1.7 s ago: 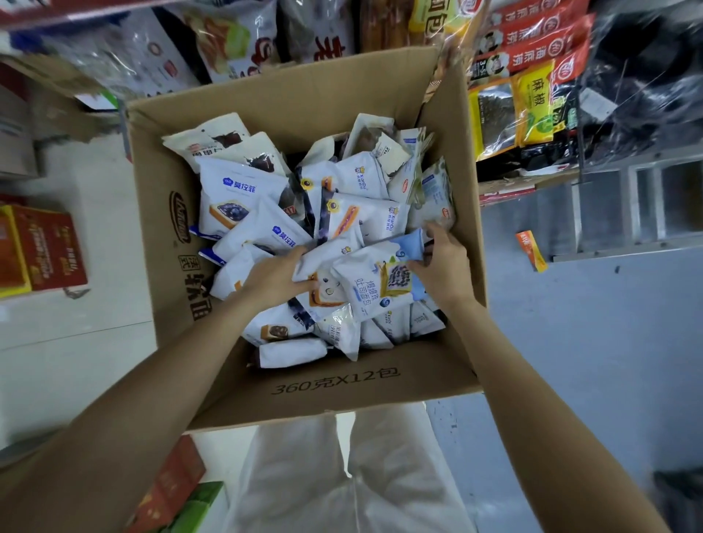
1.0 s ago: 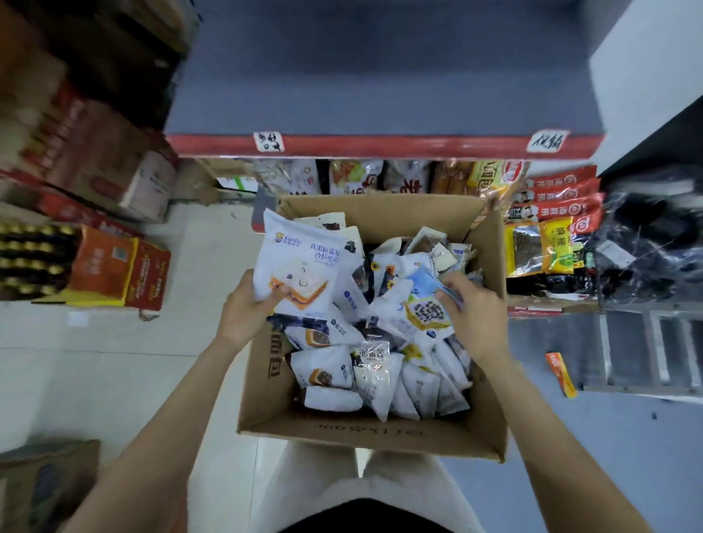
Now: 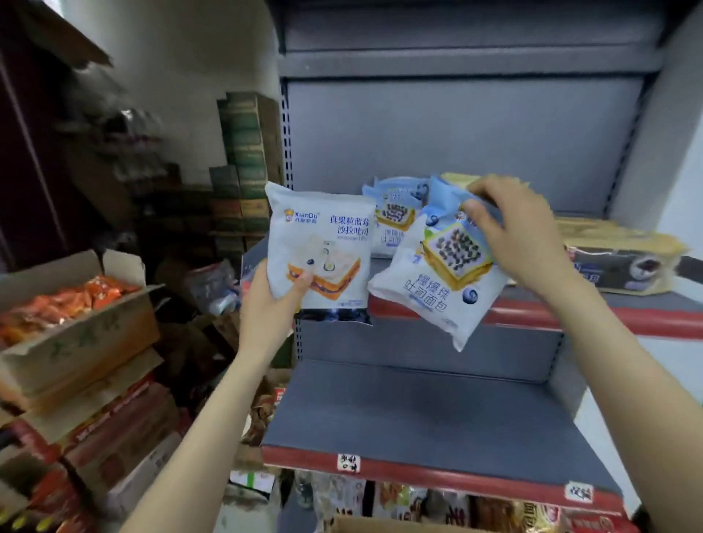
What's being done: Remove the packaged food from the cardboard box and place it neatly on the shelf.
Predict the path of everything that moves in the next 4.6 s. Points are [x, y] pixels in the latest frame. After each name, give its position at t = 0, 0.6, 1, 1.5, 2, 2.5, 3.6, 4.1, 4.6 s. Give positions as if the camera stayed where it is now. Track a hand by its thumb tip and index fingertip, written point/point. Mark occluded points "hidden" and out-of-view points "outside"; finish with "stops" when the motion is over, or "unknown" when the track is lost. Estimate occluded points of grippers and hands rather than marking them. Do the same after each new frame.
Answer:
blue-topped white toast packet: [445, 264] [394, 231] [412, 187] [412, 187] hidden hidden hidden hidden hidden
white KanDu salad toast packet: [321, 255] [309, 220] [370, 222] [396, 232] [409, 265] hidden hidden hidden hidden
left hand: [307, 269]/[295, 257] [294, 226]/[285, 222] [355, 231]/[349, 229] [388, 249]/[357, 223] [415, 423]/[417, 430] outside outside outside outside
right hand: [468, 200]/[467, 201] [397, 195]/[385, 184] [395, 257]/[400, 223] [426, 259]/[426, 238] [494, 496]/[481, 487] outside outside outside outside

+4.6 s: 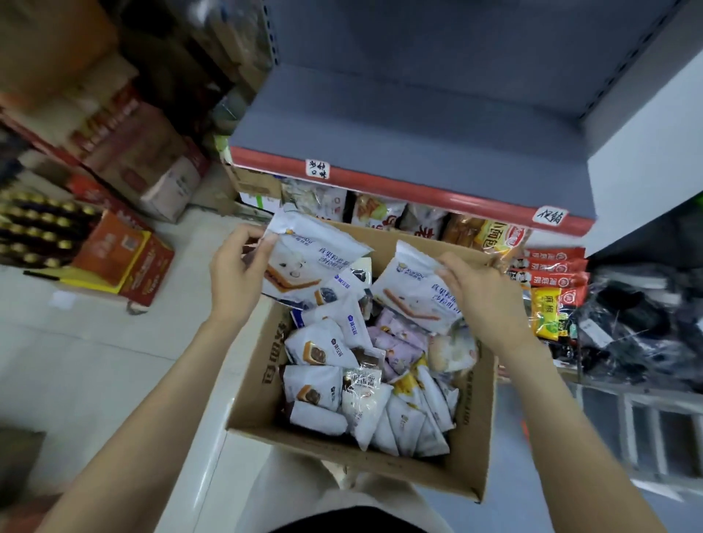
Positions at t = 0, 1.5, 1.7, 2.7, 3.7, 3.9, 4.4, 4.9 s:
white KanDu salad toast packet: [417, 288] outside outside stops
white KanDu salad toast packet: [309, 258] outside outside outside stops
Molafei blueberry toast packet: [333, 291] [333, 291] [333, 291] [333, 291] [333, 291] [333, 291] [334, 284] [337, 265]
Molafei blueberry toast packet: [341, 320] [341, 320] [341, 320] [341, 320] [341, 320] [341, 311] [342, 314] [359, 301]
left hand: [273, 233]/[274, 245] outside outside [310, 54]/[324, 79] [326, 336]/[322, 314] [329, 335]/[324, 317] [336, 276]/[324, 262] [314, 260]/[315, 260]
right hand: [439, 267]/[444, 264] outside outside [398, 142]/[396, 143] [357, 318]/[368, 309] [358, 309]/[359, 310] [365, 301]/[367, 304] [385, 296]/[387, 297]

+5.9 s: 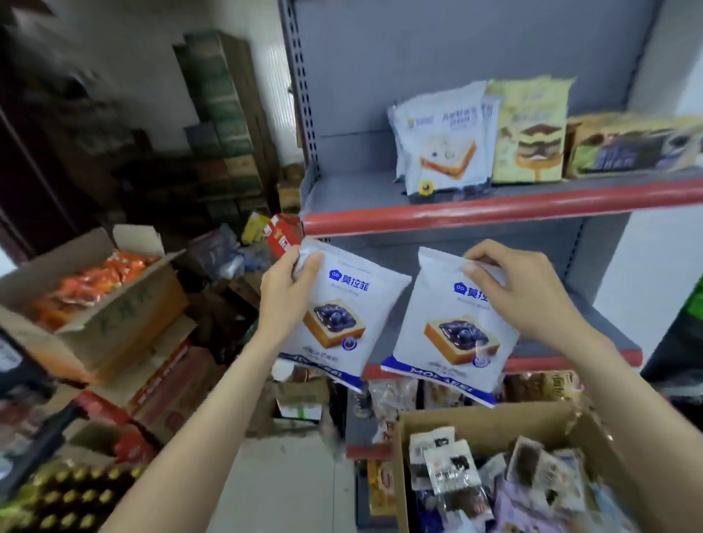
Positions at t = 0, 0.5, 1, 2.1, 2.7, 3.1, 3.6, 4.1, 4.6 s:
Molafei blueberry toast packet: [341, 314] [304, 141] [322, 93] hidden hidden hidden hidden hidden hidden
Molafei blueberry toast packet: [456, 327] [415, 151] [354, 76] [332, 144] [341, 156] stops
Molafei chocolate toast packet: outside outside outside outside outside outside outside outside [455, 447]
left hand: [318, 252]/[298, 280] [290, 52]/[288, 81] [294, 59]/[299, 62] [304, 122]/[294, 111] [392, 303]/[394, 304] [429, 499]/[439, 498] outside/[441, 509] outside [450, 436]/[430, 419]
right hand: [467, 264]/[463, 262] [422, 78]/[416, 81] [389, 8]/[383, 9] [345, 116]/[341, 85] [432, 307]/[430, 311] [495, 519]/[490, 519] outside outside [546, 532]/[553, 532]

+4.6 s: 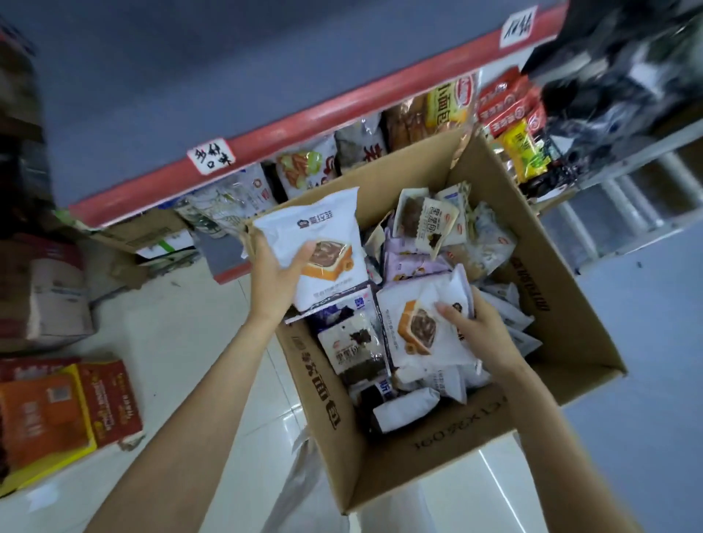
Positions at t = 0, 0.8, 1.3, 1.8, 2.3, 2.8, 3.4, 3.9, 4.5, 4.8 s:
Molafei chocolate toast packet: [405, 410] [405, 410] [405, 410] [405, 410] [405, 410] [405, 410] [405, 410] [388, 412] [394, 367] [356, 318]

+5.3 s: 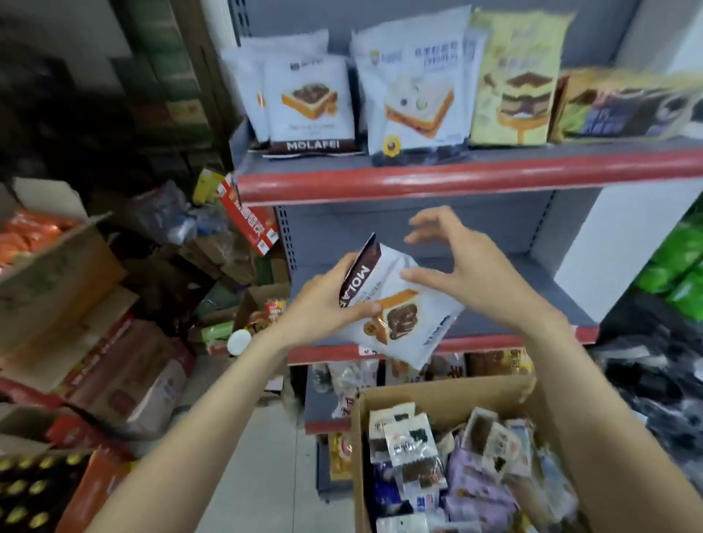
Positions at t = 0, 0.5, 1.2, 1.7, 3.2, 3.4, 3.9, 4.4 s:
Molafei chocolate toast packet: [398, 307] [285, 128] [278, 110] [268, 107] hidden hidden hidden hidden
cream and clear dark bread packet: [389, 423] [389, 423] [389, 423] [389, 423] [389, 423] [395, 433] [411, 438] [495, 400]
cream and clear dark bread packet: [414, 453] hidden hidden hidden [417, 446] [418, 461] [513, 464] [633, 415]
left hand: [389, 304]/[377, 251] [294, 152]/[236, 126] [239, 148]/[232, 127] [232, 163]/[224, 138] [380, 423]/[383, 411] [382, 421]/[380, 421] [415, 431]/[415, 434] [514, 367]/[505, 360]
right hand: [400, 272]/[409, 229] [330, 151]/[369, 124] [296, 108]/[338, 54] [316, 173]/[317, 133] [423, 436]/[425, 409] [427, 448]/[432, 445] [539, 466]/[541, 469] [642, 392]/[658, 405]

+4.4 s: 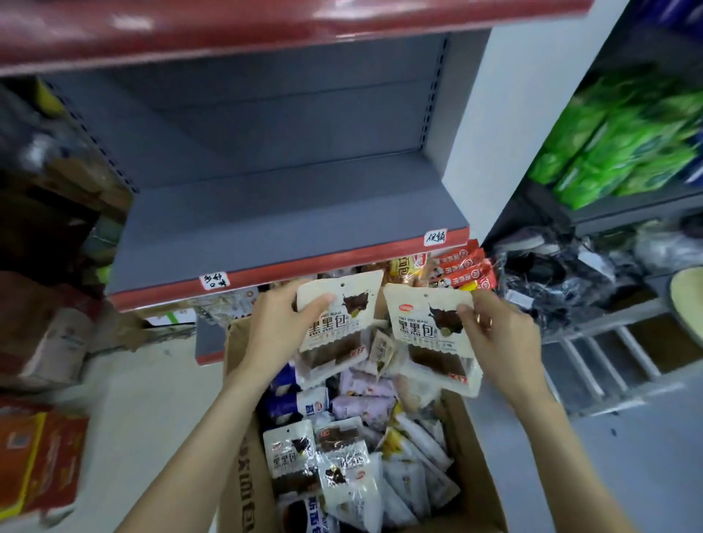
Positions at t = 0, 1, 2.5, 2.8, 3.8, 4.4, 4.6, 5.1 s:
cream and clear dark bread packet: [335, 324] [425, 178] [429, 188] stops
cream and clear dark bread packet: [433, 335] [390, 141] stops
cream and clear dark bread packet: [380, 352] [380, 352] [375, 344] [372, 341] [353, 376] [313, 396] [321, 365] [345, 237]
cream and clear dark bread packet: hidden hidden [341, 350] [341, 350] [334, 361] [379, 321] [399, 304] [424, 170]
left hand: [332, 293]/[328, 285] [413, 150]/[416, 150] [388, 371]/[368, 353] [368, 360]/[367, 361] [344, 383]/[342, 387] [303, 381]/[300, 380] [313, 355]/[311, 353] [332, 218]/[330, 206]
right hand: [465, 303]/[475, 315] [454, 122]/[450, 112] [410, 345]/[393, 329] [414, 342]/[401, 332] [342, 340]/[343, 344] [387, 296]/[386, 301] [408, 280]/[406, 283] [449, 150]/[448, 147]

